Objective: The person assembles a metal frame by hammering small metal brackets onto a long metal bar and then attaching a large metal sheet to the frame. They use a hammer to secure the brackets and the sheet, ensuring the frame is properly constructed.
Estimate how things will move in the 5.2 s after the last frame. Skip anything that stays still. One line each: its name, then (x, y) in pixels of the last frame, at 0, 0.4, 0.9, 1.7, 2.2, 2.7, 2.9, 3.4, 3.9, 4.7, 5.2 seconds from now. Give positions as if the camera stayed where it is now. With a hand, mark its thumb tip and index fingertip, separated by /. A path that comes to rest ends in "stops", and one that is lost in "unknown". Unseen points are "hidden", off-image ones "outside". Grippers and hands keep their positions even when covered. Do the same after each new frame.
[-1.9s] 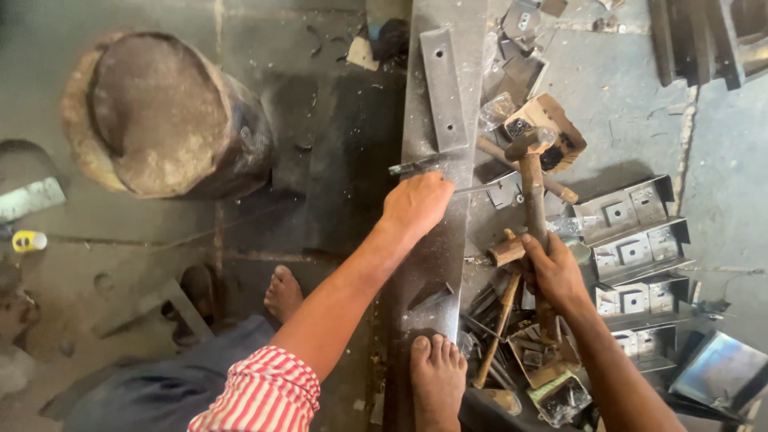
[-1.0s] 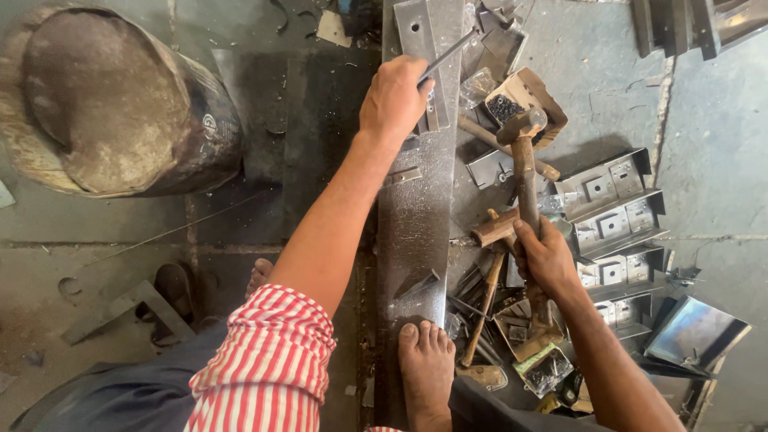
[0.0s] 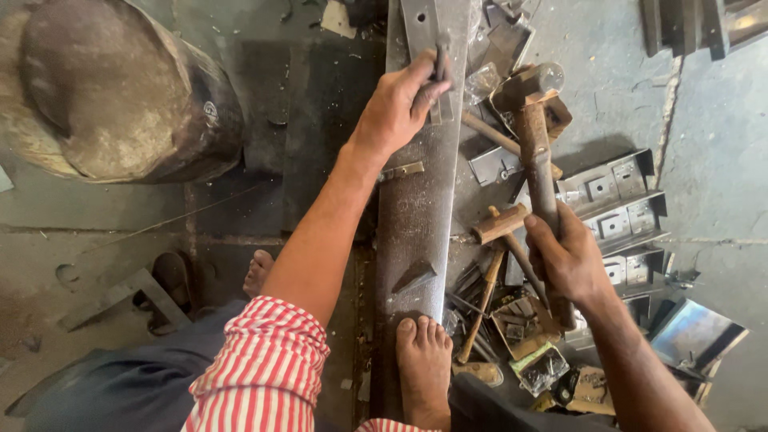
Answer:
steel hammer with wooden handle: (541, 180) (721, 205) (627, 191) (534, 177) (485, 153) (502, 170) (511, 177) (524, 196) (521, 232) (528, 267) (592, 253)
thin steel punch: (442, 62) (437, 96) (430, 99) (413, 82) (402, 69) (424, 49) (404, 52) (353, 183) hidden hidden hidden
short thick tapered steel punch: (414, 277) (414, 277) (414, 277) (414, 277) (414, 277) (414, 277) (414, 277) (414, 277) (399, 240) (373, 176) (384, 198)
small brassy metal bracket: (436, 108) (436, 108) (436, 108) (436, 108) (436, 108) (436, 108) (424, 81) (385, 206) (371, 233) stops
left hand: (444, 82)/(439, 70) (439, 99)/(442, 86) (432, 102)/(438, 91) (426, 90)/(428, 89) (419, 82)/(413, 73) (411, 67)/(419, 46) (403, 81)/(390, 74) (362, 197)/(352, 208) (426, 275)/(418, 259) (386, 194)/(382, 183) (393, 208)/(387, 186)
right hand: (536, 220)/(541, 230) (627, 235)/(614, 238) (573, 236)/(577, 240) (524, 209)/(532, 219) (482, 188)/(492, 198) (495, 188)/(502, 204) (504, 197)/(509, 212) (513, 212)/(517, 225) (490, 262)/(493, 250) (491, 315)/(508, 290) (497, 333)/(501, 325)

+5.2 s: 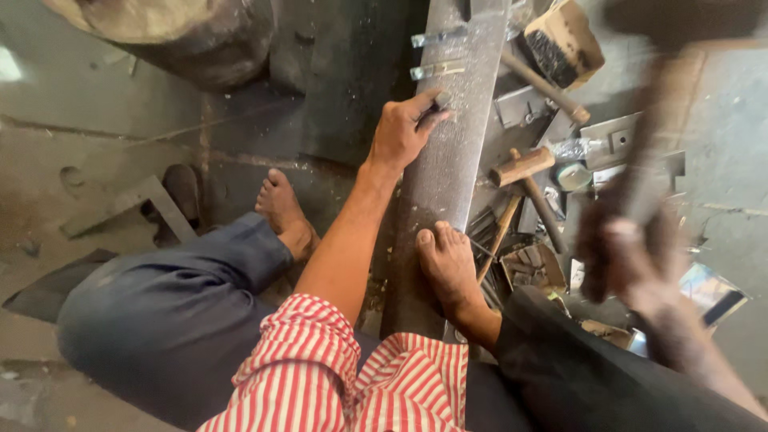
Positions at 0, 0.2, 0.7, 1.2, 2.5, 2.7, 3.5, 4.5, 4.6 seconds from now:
steel hammer with wooden handle: (648, 132) (541, 166) (529, 150) (547, 153) (561, 114) (647, 138) (526, 109) (517, 104) (529, 89)
short thick tapered steel punch: (434, 106) (429, 108) (429, 112) (430, 49) (441, 69) (440, 63) (418, 15) (437, 54) (439, 44)
left hand: (447, 111)/(443, 88) (448, 110)/(442, 91) (446, 115)/(434, 94) (438, 54)/(434, 41) (451, 75)/(445, 49) (450, 78)/(441, 55) (430, 24)/(423, 3) (453, 48)/(448, 27) (450, 47)/(444, 20)
right hand: (546, 218)/(546, 218) (526, 221)/(533, 217) (532, 194)/(538, 201) (542, 181)/(543, 199) (572, 168)/(573, 185) (562, 176)/(559, 187) (513, 136)/(518, 148) (547, 136)/(545, 143) (554, 133)/(552, 139)

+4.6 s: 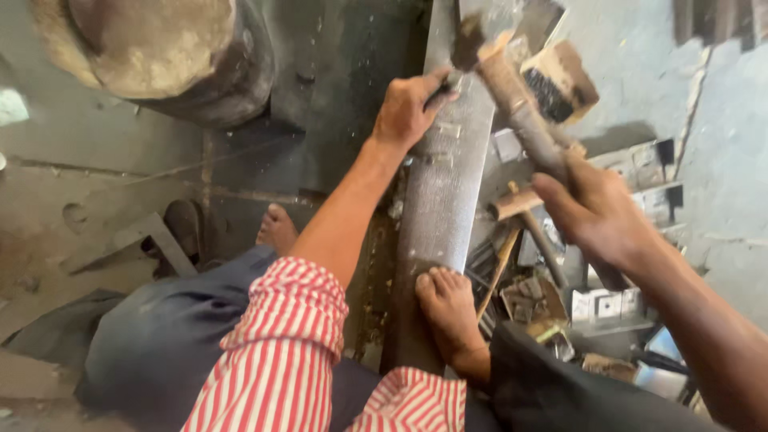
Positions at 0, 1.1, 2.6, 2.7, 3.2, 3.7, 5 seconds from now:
steel hammer with wooden handle: (534, 138) (527, 192) (495, 183) (499, 185) (560, 179) (512, 220) (507, 292)
short thick tapered steel punch: (444, 88) (407, 90) (399, 106) (391, 110) (392, 145) (397, 143) hidden
small brassy metal bracket: (445, 128) (445, 128) (429, 118) (425, 118) (436, 119) (436, 119) hidden
left hand: (455, 90)/(448, 65) (422, 89)/(409, 94) (417, 106)/(402, 107) (415, 111)/(402, 113) (412, 148)/(400, 150) (423, 155)/(403, 145) (569, 211)/(566, 174)
right hand: (560, 182)/(558, 187) (519, 206)/(524, 212) (498, 217)/(501, 211) (501, 218)/(508, 219) (534, 229)/(530, 228) (506, 254)/(512, 251) (551, 205)/(545, 202)

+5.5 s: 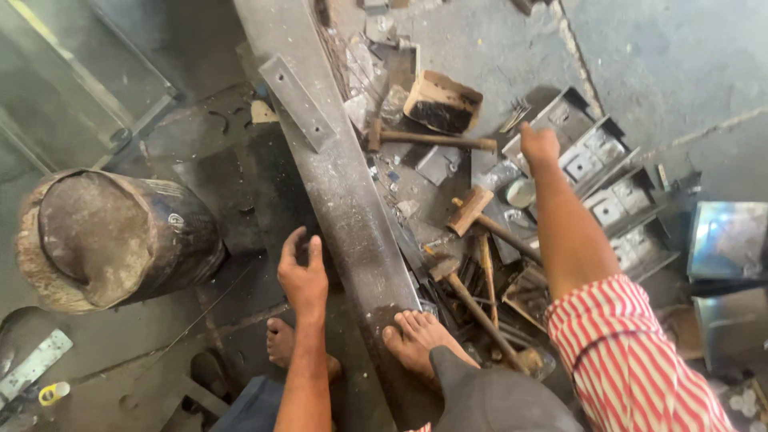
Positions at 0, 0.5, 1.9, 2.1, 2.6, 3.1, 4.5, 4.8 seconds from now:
large metal sheet panel: (66, 84) (66, 84) (66, 84) (66, 84) outside outside (201, 220) (230, 208)
left hand: (316, 239)/(303, 232) (320, 202)/(321, 208) (61, 93)/(54, 91) (75, 56)/(72, 57) (78, 37)/(53, 51) outside (220, 300)/(230, 295) (217, 295)/(230, 284)
right hand: (517, 136)/(526, 150) (385, 126)/(397, 113) outside outside (191, 8)/outside (199, 16)/outside (453, 246)/(456, 240) (454, 266)/(457, 261)

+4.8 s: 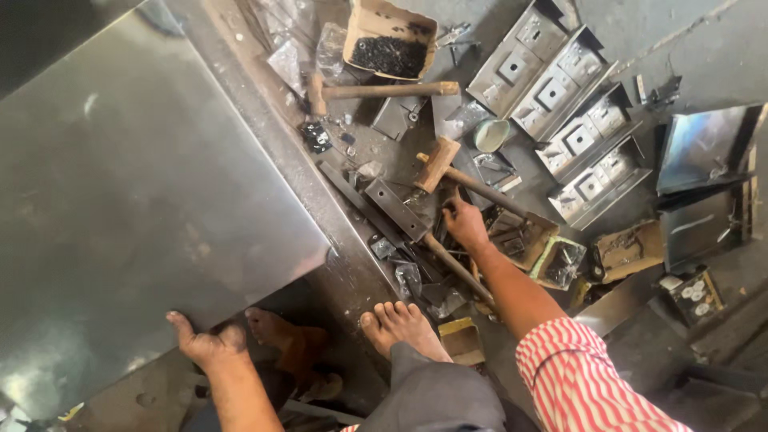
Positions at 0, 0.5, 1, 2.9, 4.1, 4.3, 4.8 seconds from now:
large metal sheet panel: (138, 210) (129, 197) (124, 200) (111, 224) (91, 224) (86, 212) (110, 221)
wooden mallet: (466, 180) (466, 180) (466, 180) (429, 92) outside (275, 83) (360, 59)
left hand: (166, 313)/(182, 289) (200, 328)/(218, 320) (265, 259)/(262, 210) (141, 99)/(111, 87) (128, 104)/(94, 94) (127, 97)/(96, 86) (146, 94)/(120, 92)
right hand: (441, 202)/(445, 195) (447, 206)/(454, 188) (415, 209)/(416, 197) (341, 123)/(343, 123) (296, 106)/(308, 127) (315, 146)/(328, 142) (380, 183)/(378, 183)

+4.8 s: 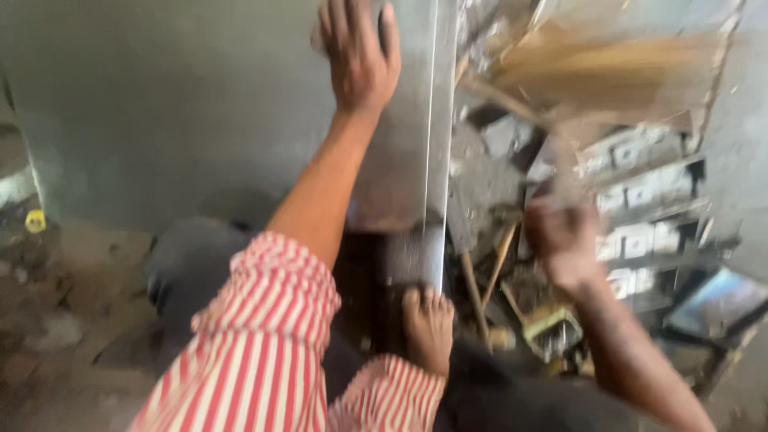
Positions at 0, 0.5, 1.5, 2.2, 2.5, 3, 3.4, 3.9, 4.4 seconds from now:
large metal sheet panel: (228, 96) (219, 99) (226, 117) (222, 121) (232, 122) (264, 93) (308, 107) (292, 115) (234, 168)
wooden mallet: (576, 102) (523, 180) (535, 189) (597, 39) (539, 31) (532, 158) (523, 191) (525, 218) (525, 218)
long flat metal file: (522, 221) (522, 221) (522, 221) (522, 221) (522, 221) (522, 221) (522, 221) (532, 243) (542, 265)
left hand: (381, 13)/outside (399, 29)/outside (333, 241)/(362, 203) (399, 77)/(375, 22) (399, 77)/(378, 25) (410, 87)/(394, 24) (399, 75)/(381, 15) outside outside
right hand: (539, 216)/(528, 214) (484, 239)/(495, 235) (484, 259)/(504, 247) (543, 146)/(554, 141) (535, 89)/(552, 89) (533, 198)/(548, 195) (495, 239)/(501, 225) (450, 258)/(449, 260) (494, 266)/(501, 259)

